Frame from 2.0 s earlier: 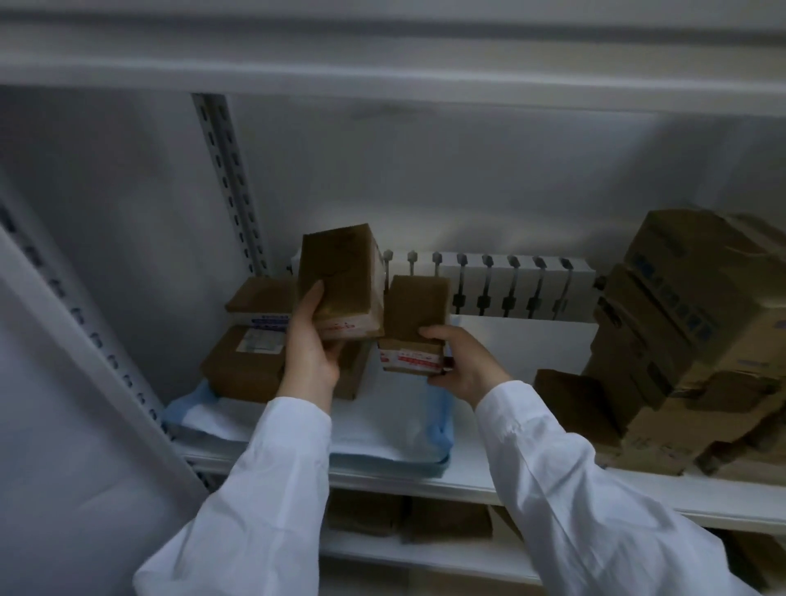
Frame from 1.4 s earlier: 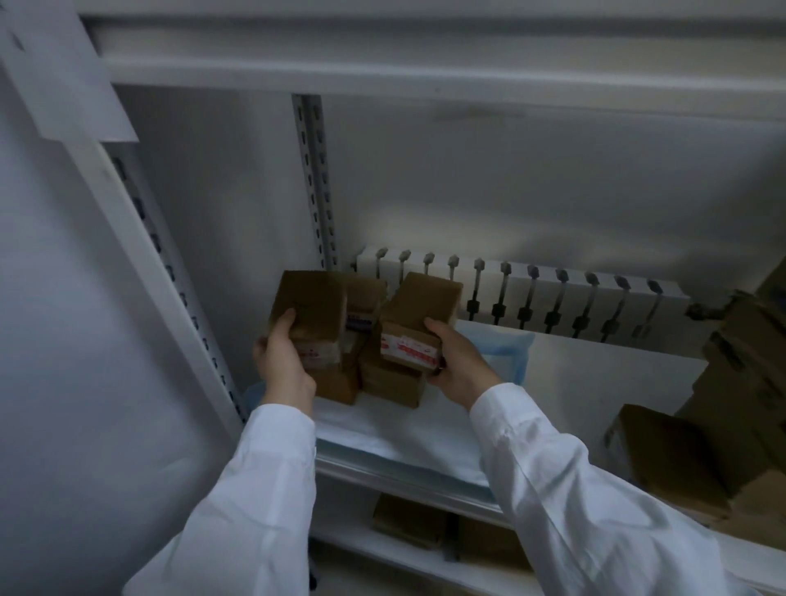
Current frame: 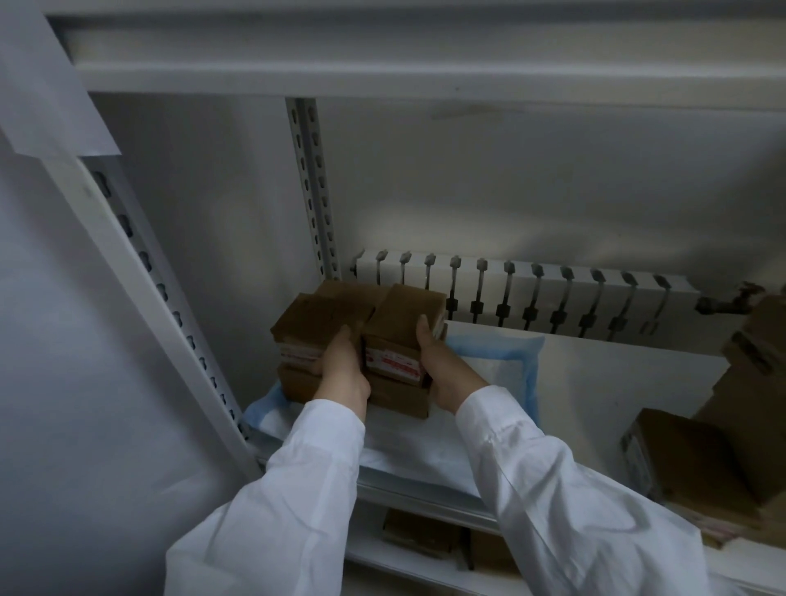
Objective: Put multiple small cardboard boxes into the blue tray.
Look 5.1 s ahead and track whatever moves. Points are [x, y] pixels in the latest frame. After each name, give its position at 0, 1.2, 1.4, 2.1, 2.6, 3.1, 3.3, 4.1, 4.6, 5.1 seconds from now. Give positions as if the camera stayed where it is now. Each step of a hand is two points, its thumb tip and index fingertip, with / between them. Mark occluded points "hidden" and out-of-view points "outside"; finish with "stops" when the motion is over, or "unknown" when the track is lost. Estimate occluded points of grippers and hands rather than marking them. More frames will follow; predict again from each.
flat small cardboard box with side label: [688, 473] [688, 473] [687, 472] [657, 461] [626, 375] [482, 286] [427, 281] [348, 247] [347, 268] [354, 270]
left hand: [352, 329]/[357, 338] [646, 422]/[650, 434] [671, 453]/[657, 454] [649, 452]/[622, 452] [638, 381]/[598, 377] [481, 285]/[446, 281] [409, 256]/[407, 275] [325, 217]/[307, 241] [322, 251]/[310, 257] [319, 249]/[314, 251]
right hand: [425, 310]/[422, 336] [661, 410]/[681, 406] [668, 435]/[698, 441] [662, 447]/[692, 452] [664, 370]/[649, 368] [499, 304]/[491, 292] [453, 277]/[436, 285] [370, 243]/[378, 228] [364, 269]/[374, 248] [372, 280]/[373, 259]

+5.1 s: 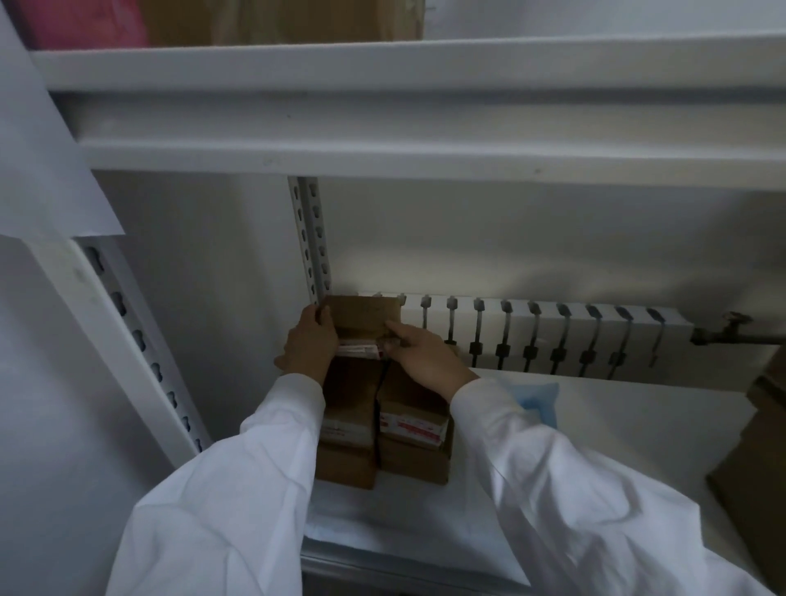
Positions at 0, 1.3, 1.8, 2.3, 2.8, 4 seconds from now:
taped cardboard box with blue print: outside outside outside outside [785, 307] outside
left hand: [324, 306]/[316, 306] [581, 324]/[599, 324] outside outside outside outside
right hand: [385, 339]/[383, 315] [691, 338]/[659, 318] outside outside outside outside

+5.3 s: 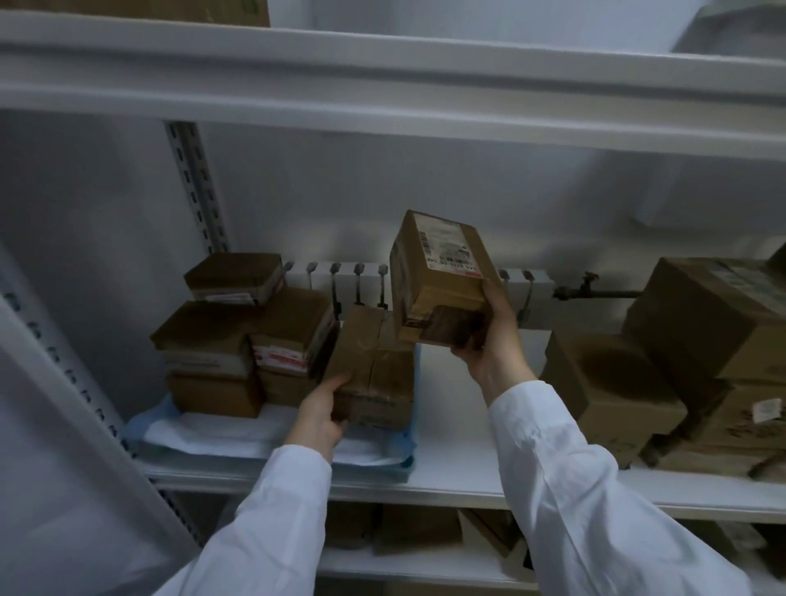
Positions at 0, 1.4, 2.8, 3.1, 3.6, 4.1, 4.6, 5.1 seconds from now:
taped cardboard box with blue print: [375, 366] [359, 423] stops
labelled cardboard box with dark torn patch: [442, 278] [367, 341] [361, 366] stops
small cardboard box with dark stain: [614, 381] [614, 381] [625, 375] [617, 375] [550, 346] [566, 368] [556, 330] [426, 261]
cardboard box marked 16-50: [608, 442] [608, 442] [608, 442] [608, 442] [596, 410] [585, 424] [577, 390] [490, 305]
left hand: [356, 374]/[352, 378] [324, 337]/[347, 355] [615, 388]/[596, 397] [605, 376]/[578, 383] [535, 345]/[516, 348] [544, 363]/[535, 371] [532, 336]/[523, 337] [381, 261]/[375, 271]
right hand: [480, 278]/[473, 287] [376, 339]/[374, 350] [659, 388]/[675, 388] [665, 384]/[661, 376] [601, 399]/[647, 415] [619, 382]/[618, 400] [610, 348]/[583, 356] [528, 286]/[488, 288]

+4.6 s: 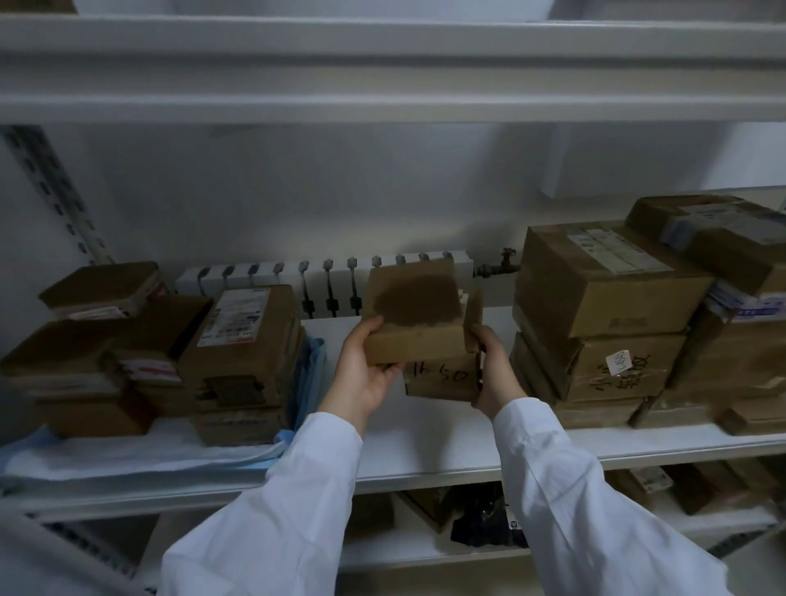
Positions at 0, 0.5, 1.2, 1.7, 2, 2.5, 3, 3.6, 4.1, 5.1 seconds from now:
small cardboard box with dark stain: [415, 310] [253, 255] [115, 305] [83, 301] [65, 304] [104, 309] [107, 300] [129, 304] [135, 316] [125, 322]
cardboard box marked 16-50: [445, 366] [351, 292] [255, 264] [231, 281] [233, 296] [242, 296] [249, 295] [262, 293] stops
left hand: [388, 319]/[387, 321] [200, 260]/[211, 270] [54, 308]/[92, 322] [20, 306]/[58, 313] outside/[34, 311] [41, 301]/[69, 318] [42, 291]/[63, 307] [75, 294]/[94, 313] [86, 304]/[104, 323] [115, 313]/[170, 358]
right hand: [470, 322]/[448, 332] [369, 270]/[343, 275] [274, 244]/[242, 254] [237, 255]/[206, 275] [238, 267]/[206, 280] [206, 270]/[230, 268] [218, 269]/[231, 266] [238, 269]/[245, 263] [231, 269]/[238, 262] [231, 261]/[240, 269]

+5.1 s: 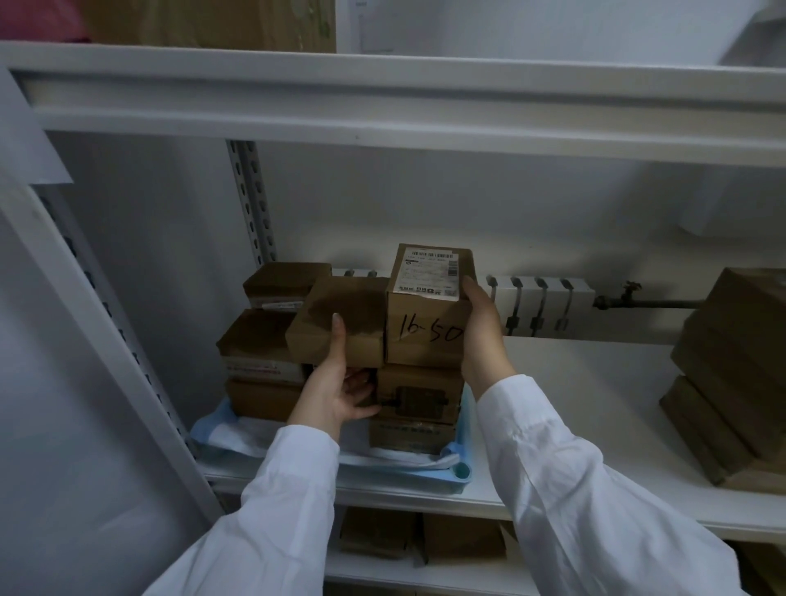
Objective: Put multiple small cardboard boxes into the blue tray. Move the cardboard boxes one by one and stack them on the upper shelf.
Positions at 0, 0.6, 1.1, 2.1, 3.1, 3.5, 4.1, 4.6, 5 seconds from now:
larger cardboard box with white shipping label: [743, 326] [743, 326] [743, 326] [743, 326] [743, 326] [752, 330] [759, 329] [683, 297] [705, 297]
left hand: [345, 311]/[360, 357] [357, 313]/[353, 356] [361, 354]/[341, 361] [585, 283]/[608, 274] outside outside outside [768, 319]/[756, 303] [780, 341]/[754, 313]
right hand: [462, 275]/[449, 282] [480, 287]/[460, 291] [535, 293]/[517, 301] [719, 322]/[688, 324] outside outside outside outside outside

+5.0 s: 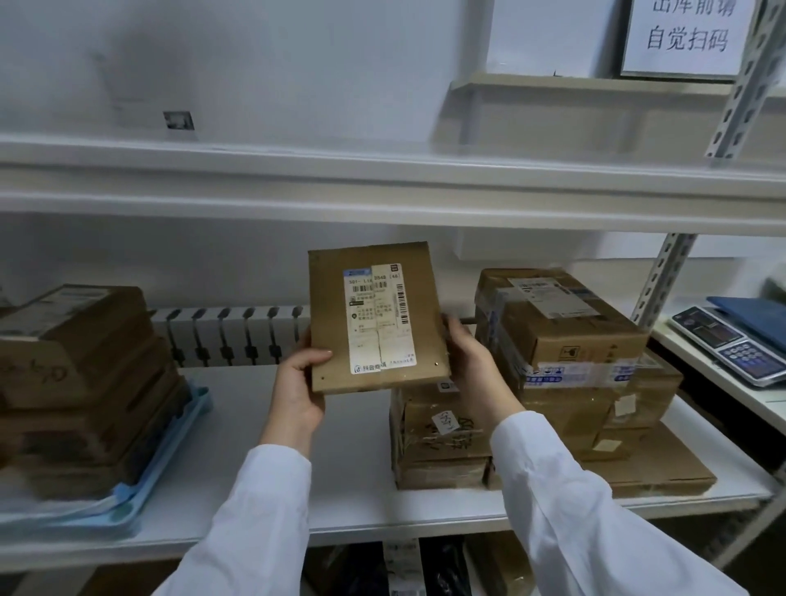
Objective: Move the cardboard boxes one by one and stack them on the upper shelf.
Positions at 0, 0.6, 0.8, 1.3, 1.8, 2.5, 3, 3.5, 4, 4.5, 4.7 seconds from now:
larger cardboard box with white shipping label: [376, 317] [366, 359] [364, 360] [331, 342] [294, 214] [293, 89] [259, 91] [250, 110] stops
left hand: [334, 354]/[334, 331] [295, 439]/[301, 340] [287, 461]/[295, 341] unknown
right hand: [439, 309]/[428, 324] [417, 362]/[419, 307] [419, 362]/[422, 294] [409, 344]/[405, 260] [380, 160]/[392, 118] [339, 59]/[353, 33] [297, 114]/[322, 104] [334, 142]/[360, 88] [433, 283]/[425, 300] [442, 357]/[462, 342] [450, 373]/[475, 358]

